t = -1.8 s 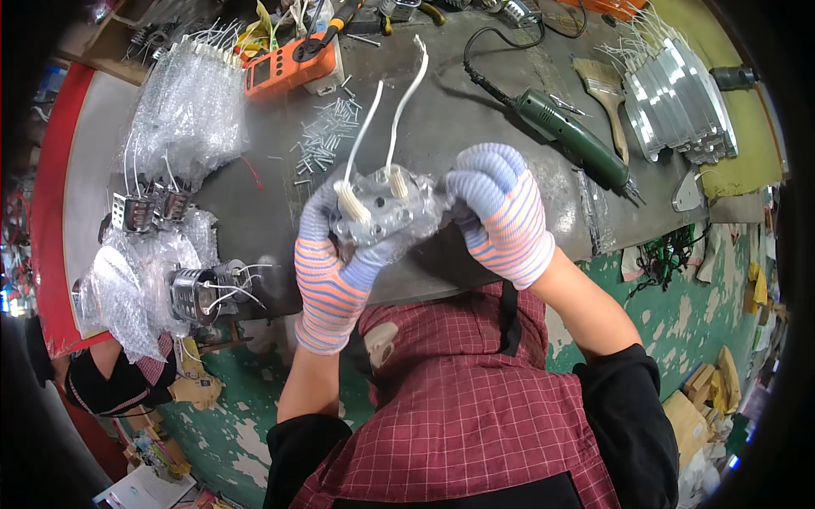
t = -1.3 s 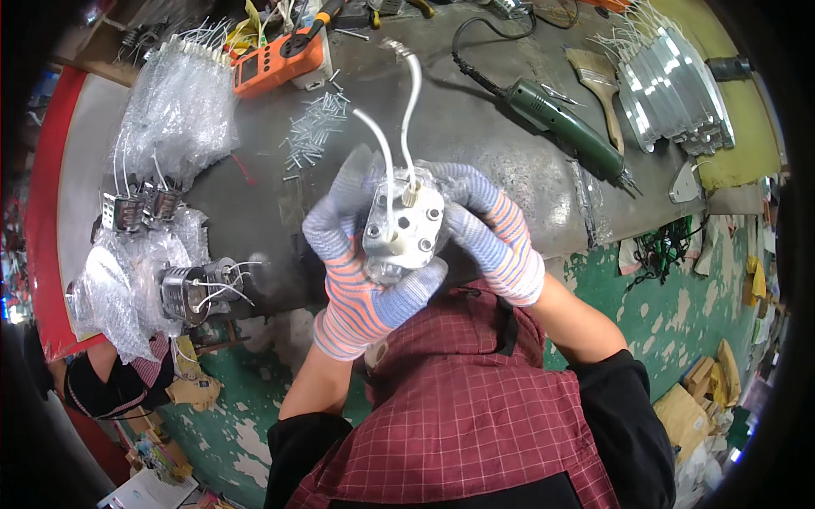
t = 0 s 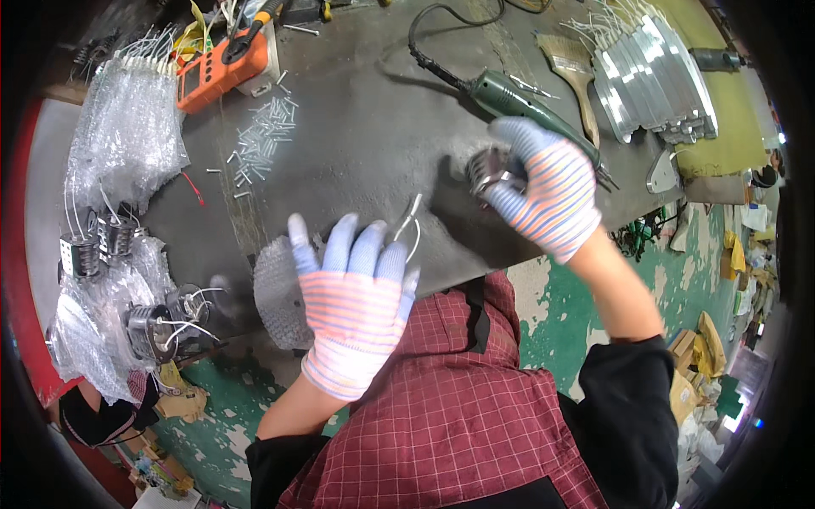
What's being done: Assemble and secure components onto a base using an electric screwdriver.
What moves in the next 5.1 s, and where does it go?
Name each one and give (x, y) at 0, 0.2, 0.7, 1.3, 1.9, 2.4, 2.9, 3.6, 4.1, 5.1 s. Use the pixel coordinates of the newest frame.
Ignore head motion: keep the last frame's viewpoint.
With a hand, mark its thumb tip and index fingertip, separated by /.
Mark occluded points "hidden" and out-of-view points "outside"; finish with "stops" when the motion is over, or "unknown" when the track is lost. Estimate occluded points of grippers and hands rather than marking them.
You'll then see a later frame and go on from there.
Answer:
bubble-wrapped round metal plate with white wires: (290, 293) (300, 295) (307, 290) (356, 270) (300, 296) (303, 297) (280, 292) hidden hidden (412, 232)
perforated metal socket housing: (494, 173) (488, 231) (485, 194) (486, 210) (485, 217) (459, 244) (406, 265) (355, 285) (355, 282) (330, 277)
left hand: (407, 277)/(395, 247) (418, 264)/(417, 248) (455, 235)/(467, 168) (396, 269)/(382, 221) (418, 265)/(421, 248) (427, 268)/(426, 251) (382, 308)/(350, 259) (368, 314)/(358, 250) (341, 311)/(362, 254) (349, 304)/(302, 260)
right hand: (490, 166)/(499, 127) (494, 213)/(494, 167) (463, 208)/(470, 157) (504, 241)/(509, 206) (501, 230)/(483, 179) (477, 264)/(449, 215) (424, 286)/(394, 234) (372, 300)/(350, 237) (402, 279)/(402, 265) (452, 191)/(444, 153)

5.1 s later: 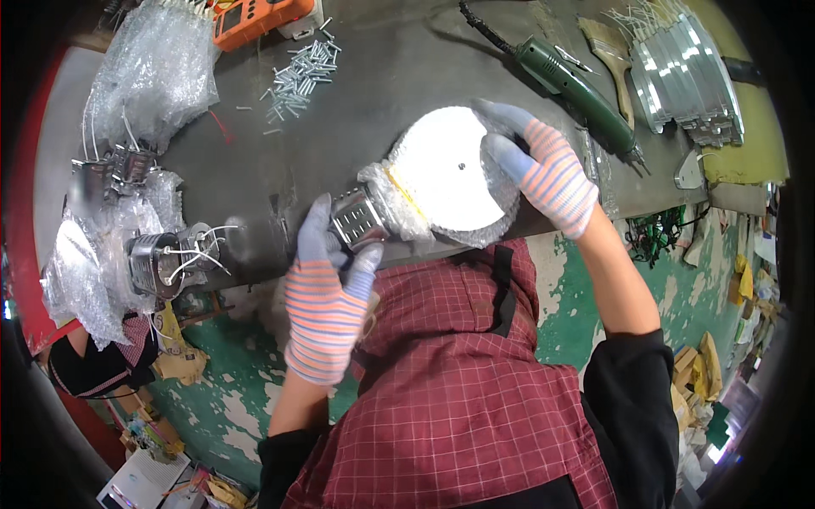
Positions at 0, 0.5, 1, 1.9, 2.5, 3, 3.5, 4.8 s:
bubble-wrapped round metal plate with white wires: (452, 176) (448, 154) (447, 166) (467, 184) (469, 192) (468, 148) (467, 139) (464, 131)
perforated metal socket housing: (358, 219) (373, 220) (376, 208) (394, 203) (398, 207) (393, 208) (383, 213) (385, 213)
left hand: (374, 250)/(329, 198) (389, 249)/(377, 181) (407, 250)/(402, 198) (413, 243)/(418, 188) (417, 240)/(420, 188) (414, 244)/(406, 174) (414, 242)/(400, 173) (422, 242)/(398, 170)
right hand: (494, 142)/(487, 107) (415, 227)/(430, 198) (448, 188)/(453, 166) (356, 90)/(358, 77) (329, 84)/(328, 73) (445, 229)/(431, 201) (438, 215)/(427, 193) (425, 197)/(424, 178)

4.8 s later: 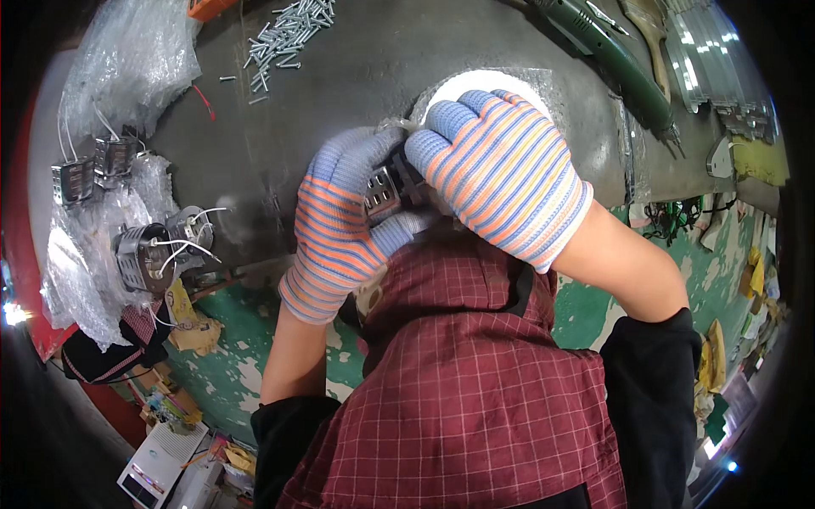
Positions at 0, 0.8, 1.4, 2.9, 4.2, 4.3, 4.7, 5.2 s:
perforated metal socket housing: (386, 188) (386, 191) (369, 188) (387, 189) (381, 194) (380, 193) (369, 196) (362, 199)
left hand: (429, 221)/(400, 137) (431, 223)/(398, 138) (397, 206)/(369, 114) (422, 223)/(383, 138) (428, 229)/(381, 154) (421, 223)/(376, 152) (414, 225)/(366, 152) (415, 228)/(355, 155)
right hand: (432, 170)/(431, 147) (429, 173)/(434, 151) (434, 167)/(425, 145) (438, 177)/(425, 141) (438, 175)/(421, 145) (439, 174)/(420, 144) (426, 172)/(418, 149) (416, 181)/(415, 160)

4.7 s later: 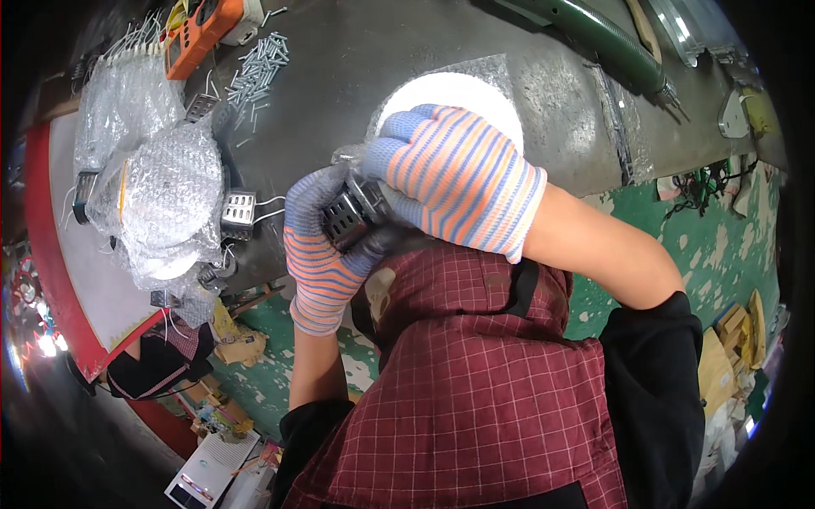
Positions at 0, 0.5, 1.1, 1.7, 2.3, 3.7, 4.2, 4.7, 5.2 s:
bubble-wrapped round metal plate with white wires: (448, 102) (452, 102) (451, 105) (462, 87) (451, 87) (443, 103) (439, 100) (430, 107) (454, 95)
left hand: (398, 236)/(339, 175) (396, 239)/(334, 178) (400, 238)/(336, 175) (403, 235)/(335, 173) (383, 244)/(317, 184) (394, 227)/(342, 169) (405, 225)/(352, 169) (405, 233)/(356, 171) (399, 241)/(348, 175)
right hand: (393, 187)/(381, 166) (385, 197)/(381, 177) (395, 191)/(370, 171) (397, 174)/(393, 156) (411, 181)/(398, 154) (394, 182)/(378, 162) (409, 183)/(383, 162) (409, 190)/(390, 162) (395, 183)/(394, 164)

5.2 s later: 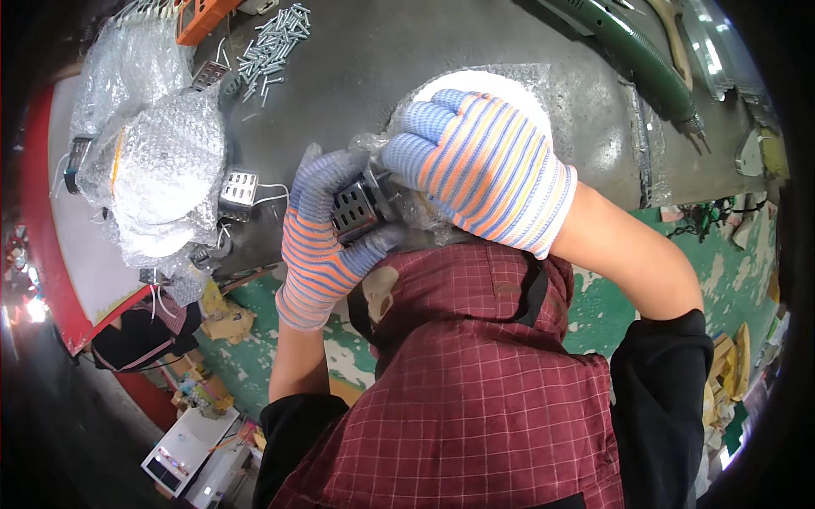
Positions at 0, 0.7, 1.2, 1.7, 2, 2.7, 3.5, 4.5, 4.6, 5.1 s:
bubble-wrapped round metal plate with white wires: (484, 92) (485, 99) (448, 197) (442, 199) (475, 98) (462, 110) (467, 173) (486, 89) (483, 90) (475, 107)
perforated metal socket housing: (359, 207) (341, 207) (339, 207) (341, 207) (334, 217) (328, 223) (356, 212) (361, 205) stops
left hand: (406, 237)/(361, 162) (388, 237)/(331, 160) (389, 233)/(328, 156) (389, 240)/(326, 160) (381, 254)/(319, 177) (379, 252)/(320, 179) (397, 237)/(350, 161) (410, 234)/(366, 163) (409, 234)/(362, 163) (410, 236)/(359, 160)
right hand: (412, 177)/(413, 156) (401, 175)/(394, 157) (439, 135)/(418, 116) (436, 130)/(411, 110) (395, 154)/(387, 141) (364, 157)/(370, 146) (440, 101)/(422, 88) (419, 174)/(404, 148) (409, 176)/(401, 152) (398, 185)/(397, 163)

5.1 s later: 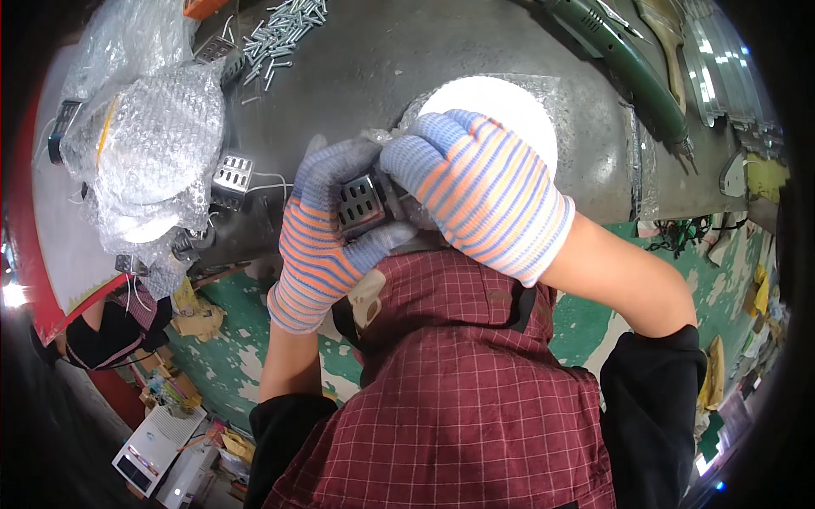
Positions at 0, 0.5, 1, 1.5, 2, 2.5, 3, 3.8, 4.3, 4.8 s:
bubble-wrapped round metal plate with white wires: (490, 115) (480, 159) stops
green electric screwdriver: (624, 69) (621, 51) (718, 123) (606, 147) (595, 143) (591, 148) (596, 148) (594, 146) (587, 146) (595, 148)
left hand: (411, 237)/(365, 156) (408, 238)/(369, 164) (424, 221)/(375, 157) (421, 227)/(377, 158) (422, 229)/(375, 158) (423, 228)/(376, 157) (422, 228)/(377, 158) (421, 224)/(377, 156) (421, 224)/(383, 157) (417, 232)/(408, 188)
right hand: (408, 184)/(409, 162) (610, 76)/(617, 34) (728, 87)/(701, 46) (671, 112)/(654, 101) (662, 108)/(646, 94) (654, 105)/(628, 84) (659, 114)/(643, 100) stops

